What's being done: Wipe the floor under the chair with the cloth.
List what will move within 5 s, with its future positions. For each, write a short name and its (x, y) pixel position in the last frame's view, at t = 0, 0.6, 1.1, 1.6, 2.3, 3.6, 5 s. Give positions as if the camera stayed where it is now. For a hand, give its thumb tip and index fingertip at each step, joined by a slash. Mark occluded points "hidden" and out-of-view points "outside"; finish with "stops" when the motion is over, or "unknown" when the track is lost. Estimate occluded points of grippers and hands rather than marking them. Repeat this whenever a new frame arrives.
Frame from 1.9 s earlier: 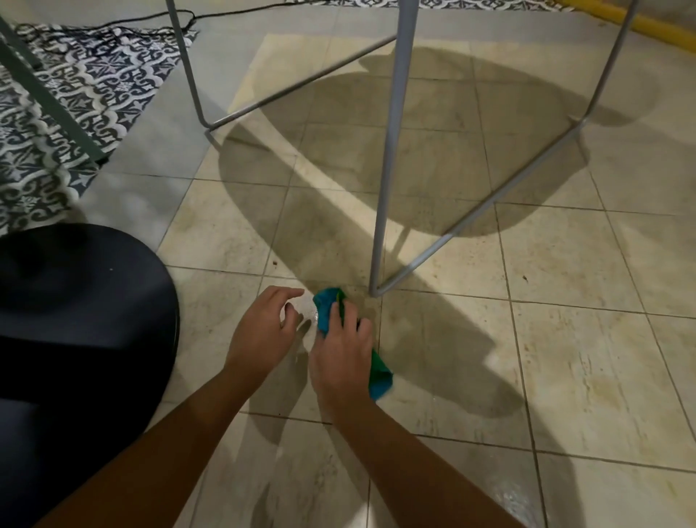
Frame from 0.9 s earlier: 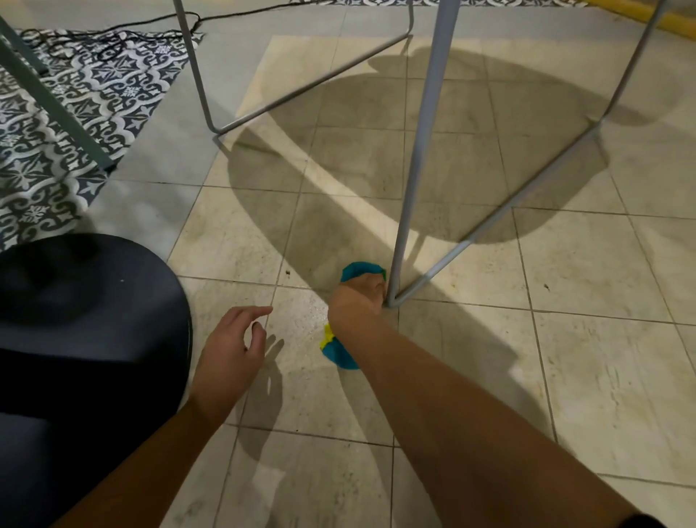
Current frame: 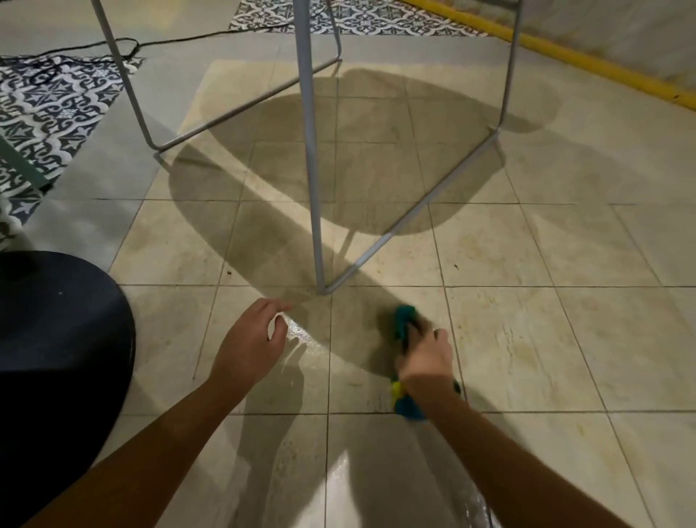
blue, green and yellow cloth: (415, 364) (456, 347) (450, 301) (426, 283) (432, 282) (473, 440) (575, 473)
left hand: (279, 313)/(291, 300) (340, 313)/(350, 301) (358, 293)/(364, 283) (376, 287)/(374, 272) (359, 281)/(364, 261) (422, 316)/(430, 301) (474, 335)/(484, 324)
right hand: (401, 347)/(402, 317) (429, 333)/(421, 309) (442, 280)/(433, 258) (415, 270)/(408, 255) (421, 265)/(409, 248) (446, 427)/(456, 391) (551, 454)/(558, 410)

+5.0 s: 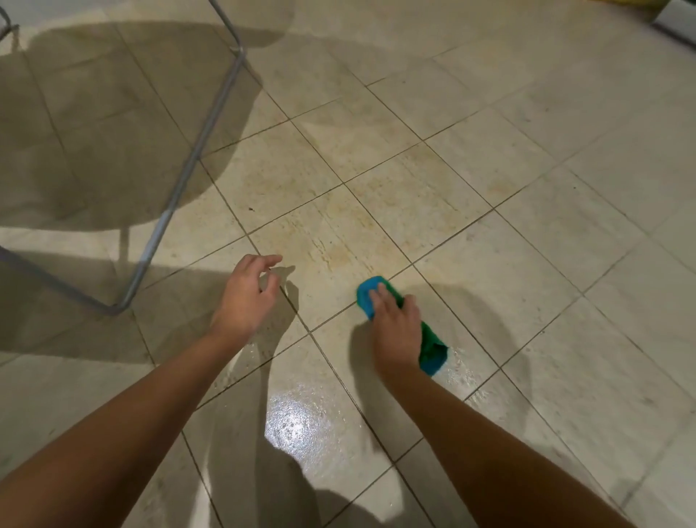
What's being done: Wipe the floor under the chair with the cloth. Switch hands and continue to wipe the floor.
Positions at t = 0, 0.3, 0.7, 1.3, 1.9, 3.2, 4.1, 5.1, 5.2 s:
blue, green and yellow cloth: (402, 326) (429, 335) (441, 298) (473, 304) (473, 320) (400, 318) (408, 308) (442, 275) (462, 270)
left hand: (270, 268)/(280, 252) (294, 264)/(302, 250) (296, 260)/(302, 246) (306, 254)/(314, 240) (292, 253)/(301, 240) (289, 193)/(301, 176) (429, 290)/(380, 266) (473, 275)/(462, 281) (495, 272)/(489, 275)
right hand: (383, 323)/(375, 286) (411, 358)/(398, 320) (422, 292)/(418, 255) (457, 286)/(458, 257) (452, 304)/(442, 280) (392, 286)/(409, 299) (415, 222)/(416, 222) (507, 187)/(497, 193) (517, 186)/(507, 192)

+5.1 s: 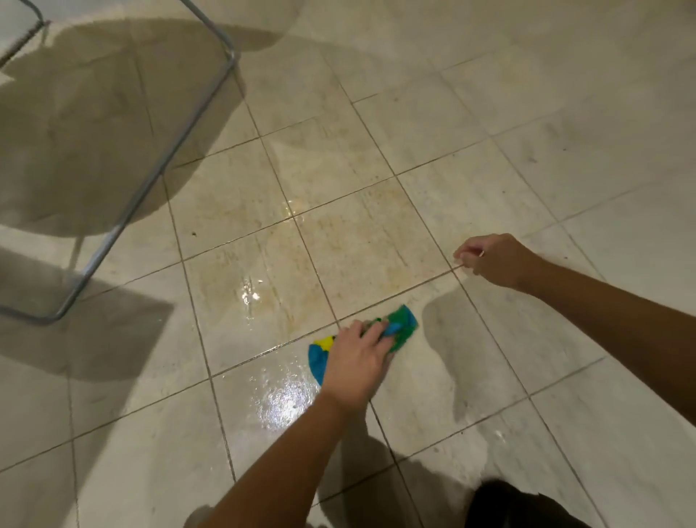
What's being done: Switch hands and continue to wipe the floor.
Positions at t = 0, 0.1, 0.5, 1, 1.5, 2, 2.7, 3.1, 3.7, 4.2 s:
blue, green and yellow cloth: (362, 342) (389, 338) (400, 327) (426, 290) (445, 264) (463, 255) (447, 239) (446, 230) (468, 238) (429, 263)
left hand: (390, 352)/(389, 350) (419, 352)/(421, 348) (427, 349)/(423, 339) (457, 276)/(452, 268) (466, 256)/(471, 245) (482, 251)/(494, 239) (469, 233)/(473, 215) (465, 227)/(475, 212) (490, 230)/(509, 221) (444, 282)/(458, 268)
right hand: (461, 252)/(454, 255) (475, 252)/(468, 254) (524, 274)/(538, 253) (561, 281)/(573, 263) (565, 282)/(575, 265) (565, 281)/(574, 264) (565, 276)/(570, 271) (563, 263)/(562, 267) (563, 252)/(563, 249) (548, 258)/(552, 258)

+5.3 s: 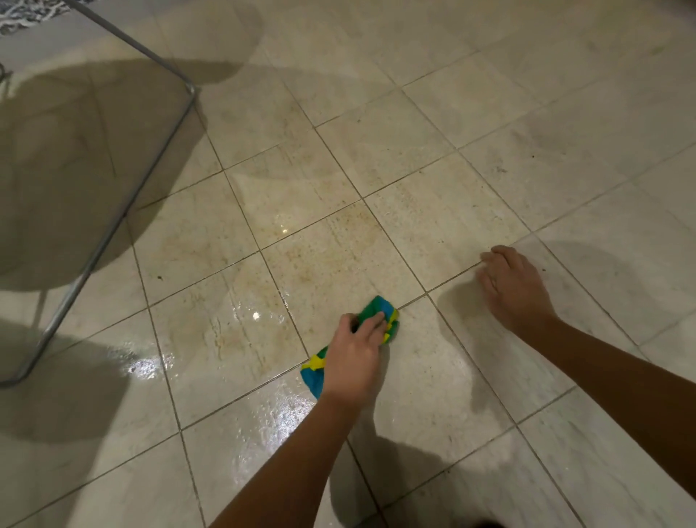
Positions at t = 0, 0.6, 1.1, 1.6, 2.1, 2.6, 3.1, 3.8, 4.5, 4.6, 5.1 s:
blue, green and yellow cloth: (349, 346) (316, 346) (275, 354) (241, 360) (232, 350) (232, 349) (242, 367) (234, 342) (191, 357) (150, 345) (158, 349)
left hand: (389, 361)/(394, 340) (340, 346)/(348, 323) (297, 357)/(308, 322) (261, 356)/(265, 328) (250, 362)/(256, 328) (250, 355)/(258, 321) (267, 370)/(278, 342) (227, 367)/(262, 349) (204, 364)/(229, 353) (160, 336)/(187, 313) (170, 351)/(196, 339)
right hand: (480, 267)/(486, 258) (471, 270)/(476, 263) (439, 272)/(442, 260) (400, 272)/(402, 260) (394, 256)/(401, 247) (395, 258)/(398, 249) (381, 260)/(382, 249) (344, 241)/(347, 225) (265, 332)/(275, 319) (262, 324)/(272, 312) (264, 311)/(272, 302)

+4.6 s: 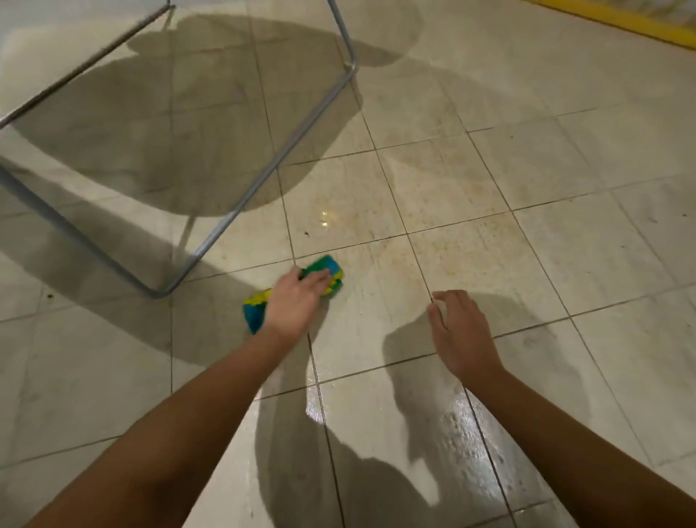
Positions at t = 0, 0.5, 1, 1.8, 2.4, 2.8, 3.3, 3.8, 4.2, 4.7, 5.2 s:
blue, green and yellow cloth: (294, 294) (303, 300) (283, 318) (256, 273) (298, 258) (310, 269) (296, 268) (310, 273) (308, 252) (319, 227) (306, 217)
left hand: (308, 288)/(329, 274) (320, 305)/(334, 301) (298, 326)/(311, 295) (263, 253)/(267, 229) (308, 246)/(317, 235) (332, 236)/(320, 228) (247, 229)/(251, 224) (224, 237)/(230, 241) (228, 217)/(231, 216) (213, 235)/(221, 234) (218, 232)/(220, 235)
right hand: (431, 303)/(432, 294) (427, 291)/(425, 285) (420, 274)/(421, 269) (418, 264)/(418, 258) (448, 271)/(449, 264) (442, 262)/(444, 255) (286, 244)/(312, 220) (291, 267)/(295, 256) (281, 257)/(278, 238) (303, 217)/(291, 198) (291, 208)/(274, 191)

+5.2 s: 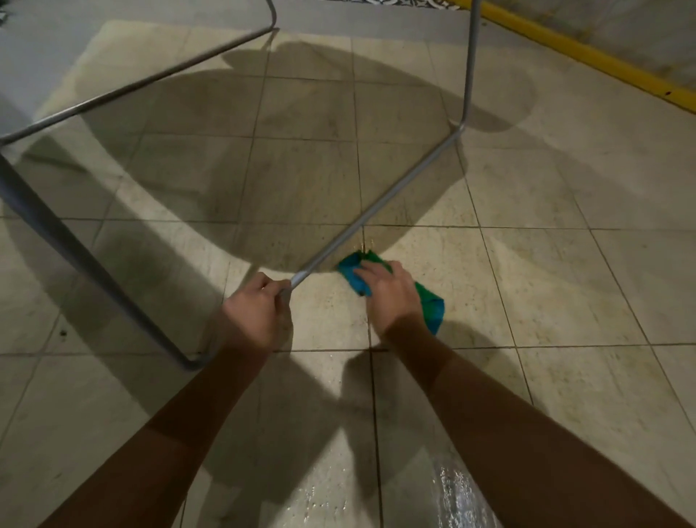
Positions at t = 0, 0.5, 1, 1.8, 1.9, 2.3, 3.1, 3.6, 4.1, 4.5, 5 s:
blue, green and yellow cloth: (391, 296) (379, 289) (380, 316) (473, 403) (479, 379) (493, 435) (529, 432) (594, 479) (561, 489) (586, 459) outside
left hand: (286, 296)/(283, 297) (286, 289)/(283, 293) (281, 290)/(284, 287) (344, 305)/(343, 284) (358, 319)/(356, 298) (341, 320)/(342, 303) (399, 353)/(389, 323) (440, 356)/(432, 330) (452, 347)/(443, 327) (492, 353)/(482, 333) (470, 351)/(460, 332)
right hand: (376, 282)/(358, 256) (355, 278)/(345, 259) (356, 321)/(350, 295) (441, 407)/(438, 365) (460, 368)/(456, 333) (466, 443)/(468, 394) (492, 421)/(496, 383) (564, 465)/(563, 417) (529, 512)/(522, 457) (551, 452)/(566, 421) (692, 495)/(683, 459)

